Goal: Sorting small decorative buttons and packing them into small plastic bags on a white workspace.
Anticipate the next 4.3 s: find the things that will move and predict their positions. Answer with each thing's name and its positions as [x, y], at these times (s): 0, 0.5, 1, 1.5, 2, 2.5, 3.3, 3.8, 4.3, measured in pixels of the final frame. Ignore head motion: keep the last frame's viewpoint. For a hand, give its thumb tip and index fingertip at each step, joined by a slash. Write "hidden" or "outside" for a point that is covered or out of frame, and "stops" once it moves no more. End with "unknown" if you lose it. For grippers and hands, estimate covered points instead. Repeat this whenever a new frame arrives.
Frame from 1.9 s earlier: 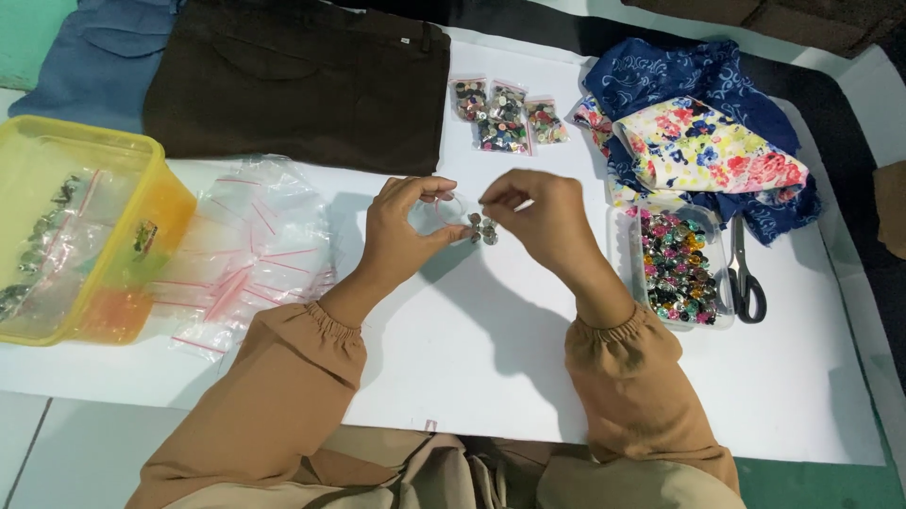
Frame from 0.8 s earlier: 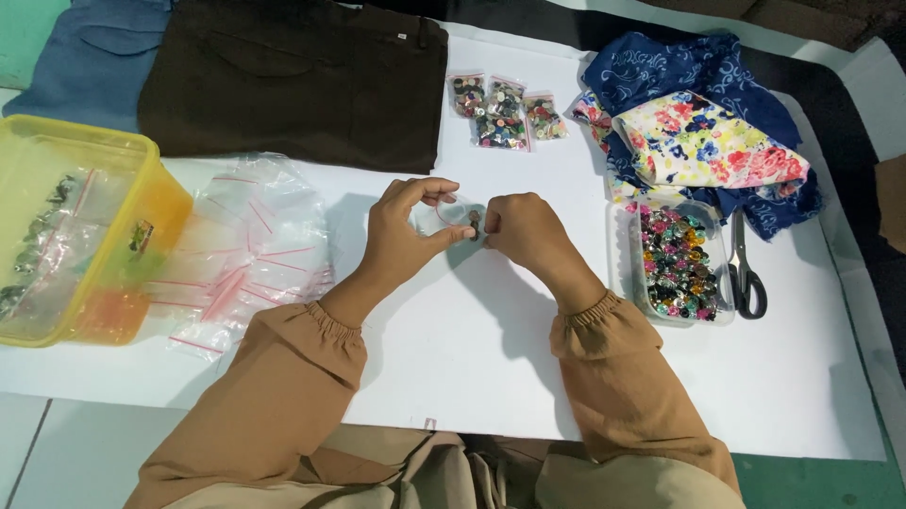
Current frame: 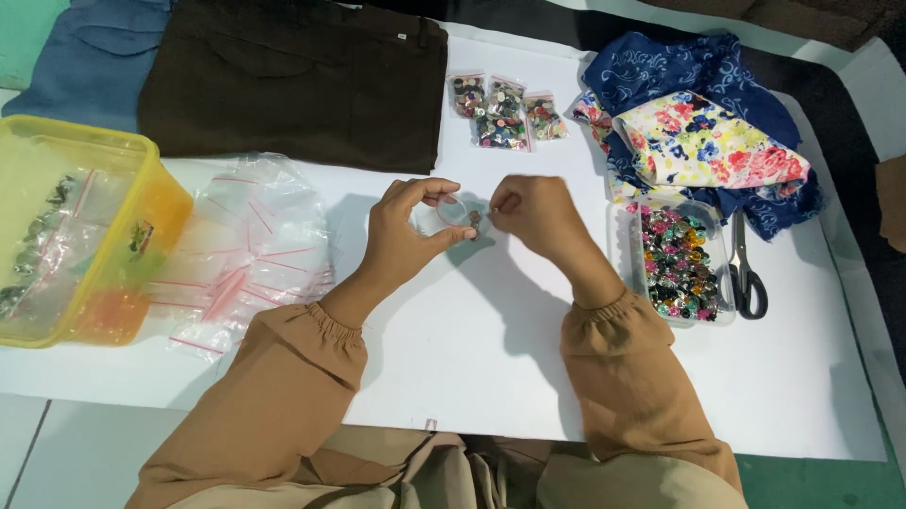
silver button: [494, 211] [453, 201] hidden hidden hidden hidden hidden hidden hidden
silver button: [474, 216] [474, 216] [474, 216] [475, 221] [482, 180] [458, 193] hidden hidden hidden
silver button: [474, 233] [474, 233] [474, 233] [474, 233] [474, 233] [474, 233] [478, 229] [448, 202] hidden
left hand: [472, 232]/[455, 191] [476, 235]/[454, 196] [472, 233]/[455, 194] [472, 233]/[457, 194] [474, 233]/[456, 193] [476, 234]/[456, 192] [473, 234]/[454, 192] [474, 233]/[453, 195] [462, 212]/[461, 186]
right hand: [499, 219]/[493, 207] [455, 205]/[454, 187] [502, 217]/[493, 202] [486, 220]/[474, 206] [483, 185]/[483, 171] [462, 192]/[466, 182] [485, 227]/[476, 215] [456, 204]/[455, 183] [474, 218]/[465, 211]

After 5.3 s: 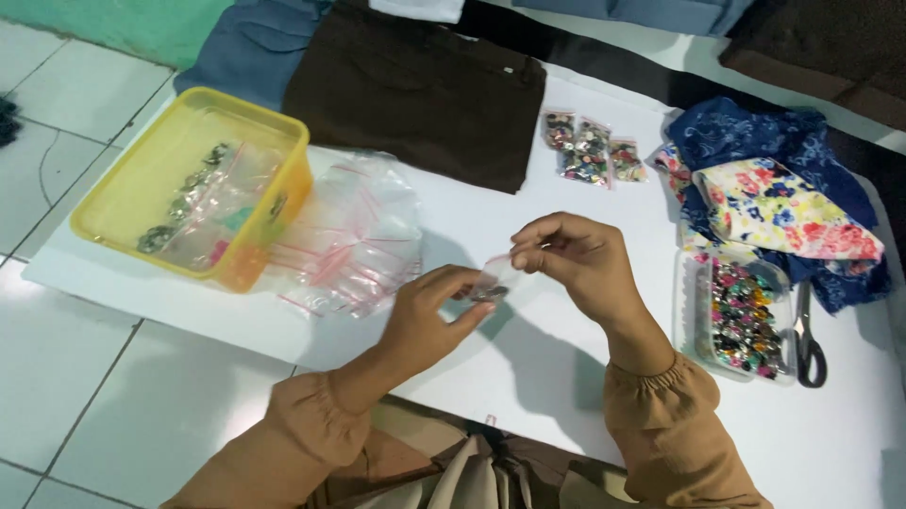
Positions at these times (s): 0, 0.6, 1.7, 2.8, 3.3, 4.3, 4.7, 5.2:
small clear zip bag: [490, 281] [189, 176] hidden hidden hidden hidden hidden hidden
pink button: hidden hidden hidden hidden hidden [757, 294] [705, 271] [574, 242]
pink button: hidden hidden hidden hidden hidden [769, 302] [802, 286] [594, 250]
left hand: [490, 304]/[487, 281] [140, 197]/[162, 197] [277, 209]/[300, 202] [739, 313]/[747, 306] [746, 312]/[751, 298] [751, 301]/[770, 293] [703, 277]/[719, 271] [573, 244]/[582, 237]
right hand: [513, 261]/[515, 238] [219, 194]/[197, 204] [367, 220]/[347, 225] [797, 312]/[794, 294] [770, 319]/[771, 303] [781, 308]/[781, 296] [814, 289]/[815, 282] [605, 256]/[605, 250]

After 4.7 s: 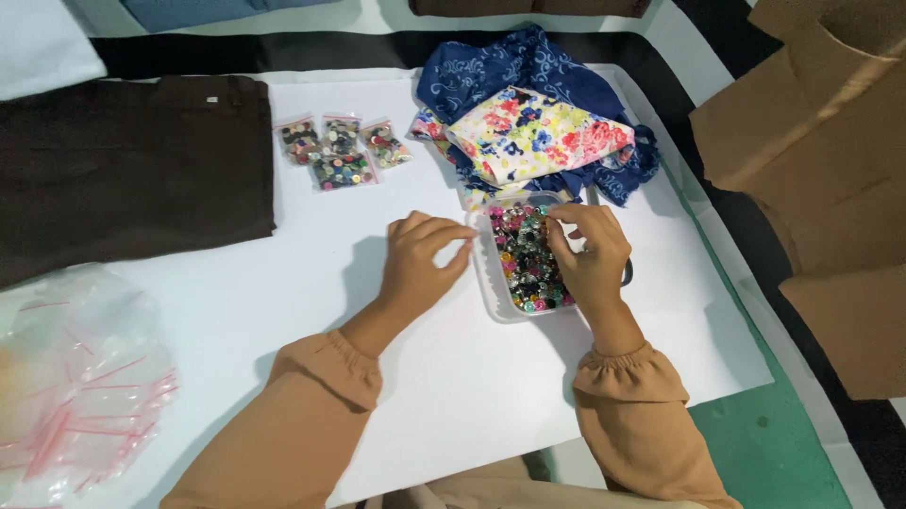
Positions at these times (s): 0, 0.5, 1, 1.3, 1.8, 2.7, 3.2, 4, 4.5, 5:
pink button: [470, 239] [350, 262] [337, 263] stops
pink button: [549, 216] [371, 261] [348, 261] stops
pink button: hidden hidden hidden hidden hidden hidden hidden [476, 219] [311, 275] [331, 277]
pink button: hidden hidden hidden hidden hidden hidden hidden [525, 197] [376, 273] [345, 274]
left hand: [467, 247]/[474, 238] [342, 268]/[345, 258] [333, 269]/[336, 248] [373, 272]/[381, 254] [491, 213]/[503, 204] [492, 212]/[504, 202] [502, 226]/[508, 218] [474, 224]/[478, 217] [310, 279]/[307, 272] [328, 282]/[327, 275]
right hand: [554, 218]/[547, 214] [376, 267]/[368, 263] [354, 269]/[344, 265] [459, 215]/[449, 201] [510, 216]/[503, 202] [526, 220]/[518, 213] [518, 232]/[517, 222] [525, 200]/[520, 191] [379, 276]/[371, 267] [353, 274]/[347, 269]

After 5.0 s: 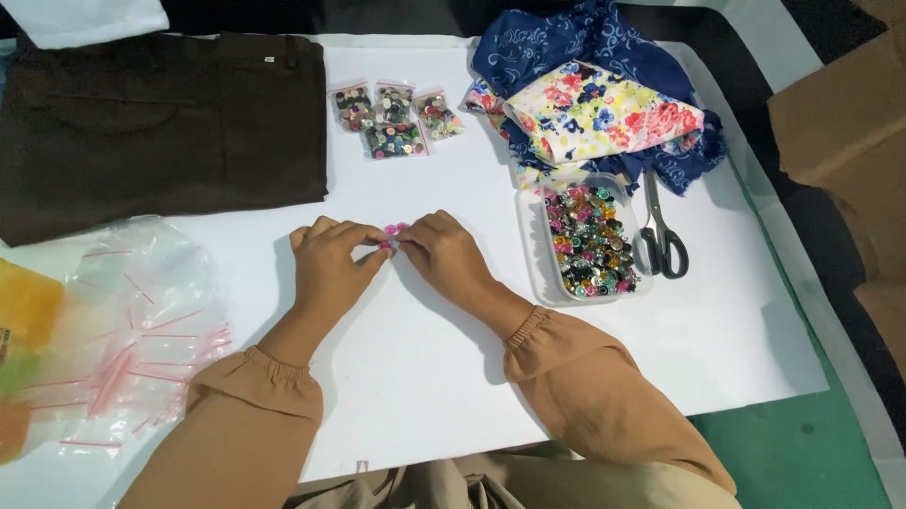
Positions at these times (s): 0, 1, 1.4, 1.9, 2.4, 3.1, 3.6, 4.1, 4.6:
pink button: hidden hidden hidden [566, 207] [407, 243] [390, 250] stops
pink button: hidden hidden hidden [586, 189] [450, 245] [401, 249] stops
left hand: [382, 250]/[382, 242] [558, 223]/[561, 224] [557, 223]/[564, 217] [571, 209]/[568, 201] [407, 250]/[401, 243] [384, 254]/[382, 249] [388, 246]/[383, 241] [567, 215]/[574, 208] [563, 208]/[569, 207]
right hand: [407, 243]/[401, 238] [591, 216]/[585, 198] [586, 220]/[584, 206] [587, 191]/[597, 183] [447, 247]/[448, 239] [410, 253]/[412, 244] [453, 246]/[449, 232] [606, 203]/[601, 192] [593, 213]/[593, 202]

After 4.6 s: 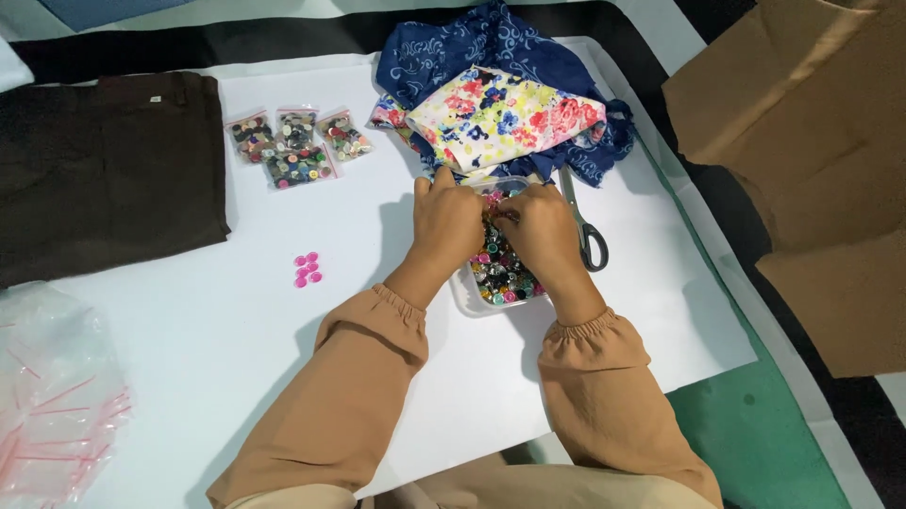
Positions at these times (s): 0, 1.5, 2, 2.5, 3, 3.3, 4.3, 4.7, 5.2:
small clear zip bag: hidden hidden hidden hidden hidden hidden outside [144, 302] [216, 284]
left hand: [472, 219]/[478, 218] [293, 304]/[292, 301] [284, 307]/[288, 300] [234, 312]/[231, 297] [38, 430]/[25, 419] outside outside [144, 338]/[125, 329] [214, 284]/[216, 280]
right hand: [502, 221]/[500, 210] [311, 301]/[307, 299] [312, 302]/[310, 306] [275, 349]/[271, 349] [222, 355]/[216, 358] [44, 380]/[20, 378] outside [163, 297]/[150, 274] [229, 280]/[211, 257]

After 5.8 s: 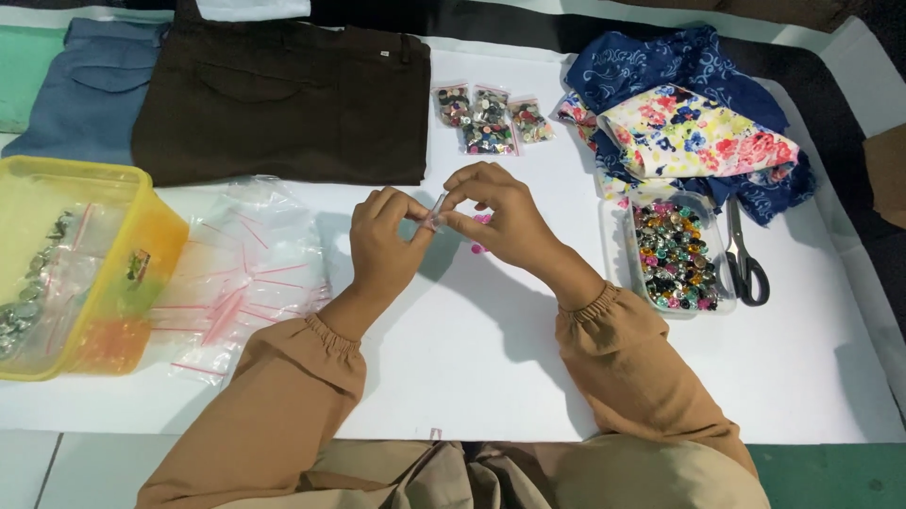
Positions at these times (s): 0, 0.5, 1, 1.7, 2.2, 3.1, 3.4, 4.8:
pink button: [476, 229] [476, 229] [476, 229] [476, 229] [476, 229] [476, 229] [476, 229] [455, 204]
left hand: [427, 219]/[425, 219] [464, 245]/[440, 202] [455, 232]/[438, 198] [457, 236]/[440, 202] stops
right hand: [442, 217]/[444, 208] [461, 220]/[447, 216] [479, 205]/[471, 196] [494, 210]/[481, 205] [484, 219]/[468, 209] [481, 207]/[474, 192] [490, 231]/[483, 219] [453, 215]/[448, 193]

